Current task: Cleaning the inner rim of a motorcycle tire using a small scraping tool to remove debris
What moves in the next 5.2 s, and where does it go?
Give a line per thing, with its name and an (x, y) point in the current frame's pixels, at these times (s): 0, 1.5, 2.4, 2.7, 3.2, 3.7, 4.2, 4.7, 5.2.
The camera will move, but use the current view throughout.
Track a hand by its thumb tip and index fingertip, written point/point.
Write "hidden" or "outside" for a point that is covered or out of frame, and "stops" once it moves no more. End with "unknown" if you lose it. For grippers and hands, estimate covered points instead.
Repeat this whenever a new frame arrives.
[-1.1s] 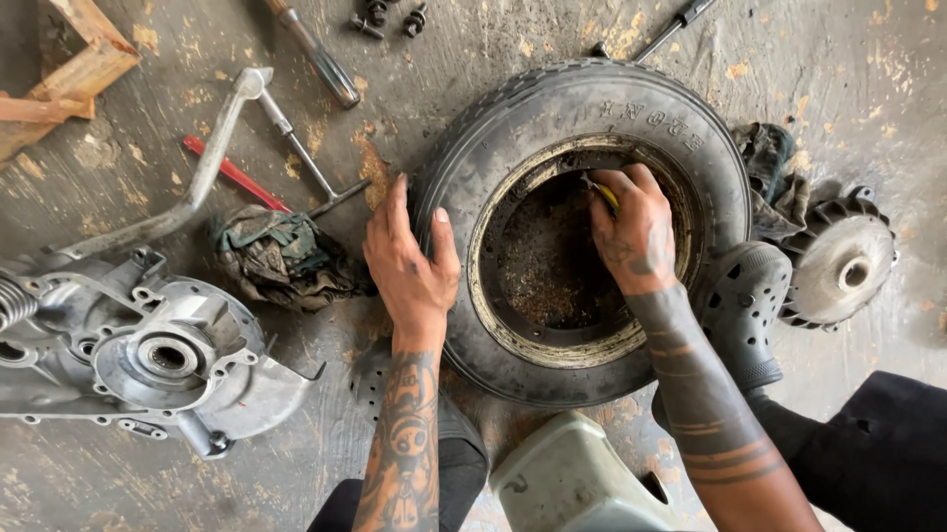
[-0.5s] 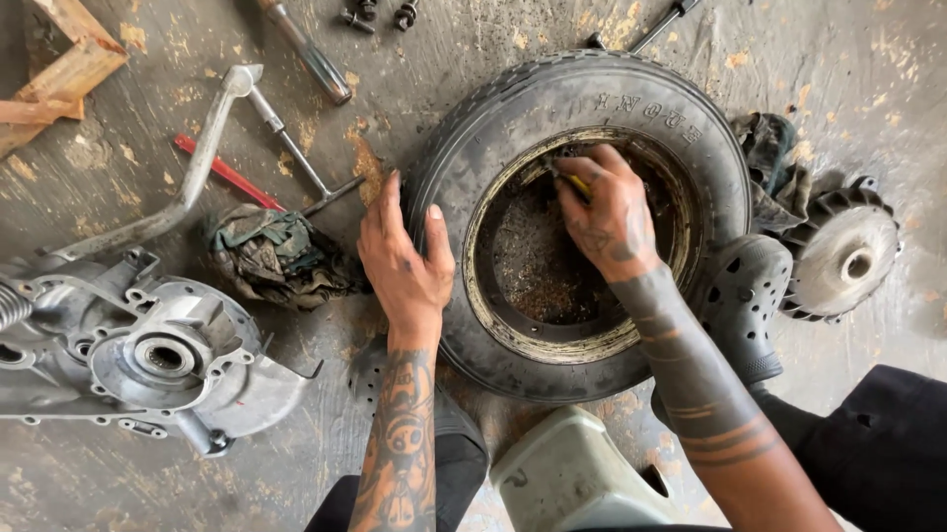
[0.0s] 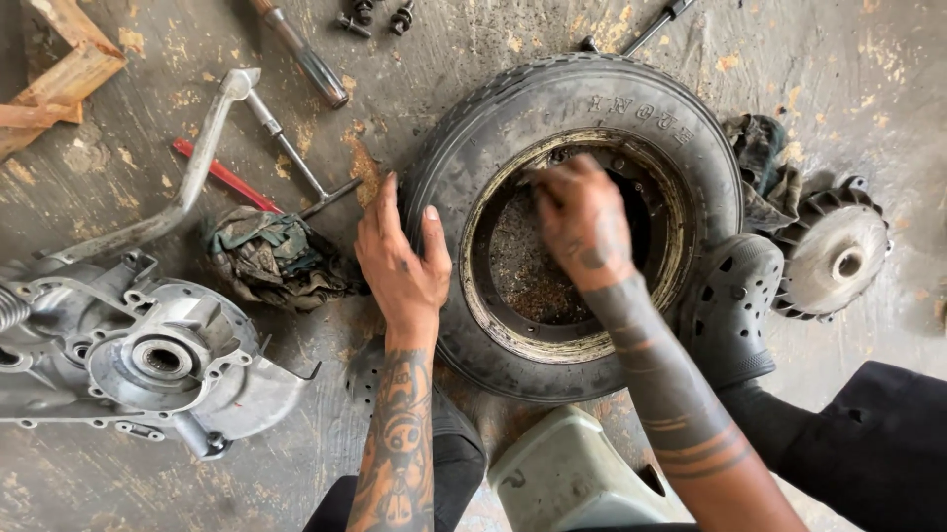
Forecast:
yellow utility knife: (545, 189) (539, 188) (530, 189) (558, 174) (562, 175) stops
right hand: (543, 196)/(536, 178) (540, 196)/(533, 182) (537, 197)/(530, 185) (544, 196)/(538, 179) (556, 187)/(550, 168) (559, 195)/(556, 175) (560, 194)/(556, 177) stops

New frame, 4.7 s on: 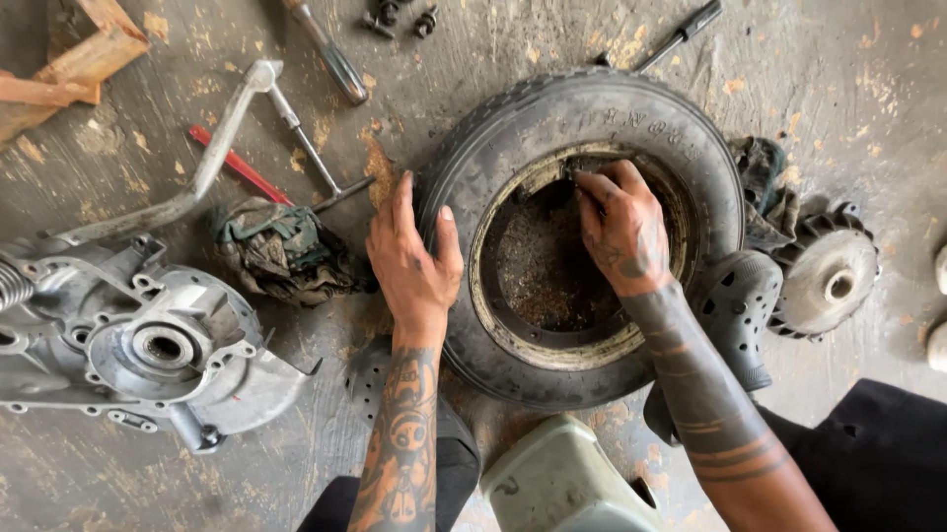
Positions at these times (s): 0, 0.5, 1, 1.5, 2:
yellow utility knife: (580, 185) (575, 182) (566, 183) (574, 194) (584, 258)
right hand: (580, 193)/(573, 174) (576, 193)/(568, 175) (565, 196)/(558, 180) (574, 200)/(568, 183) (589, 223)/(581, 199)

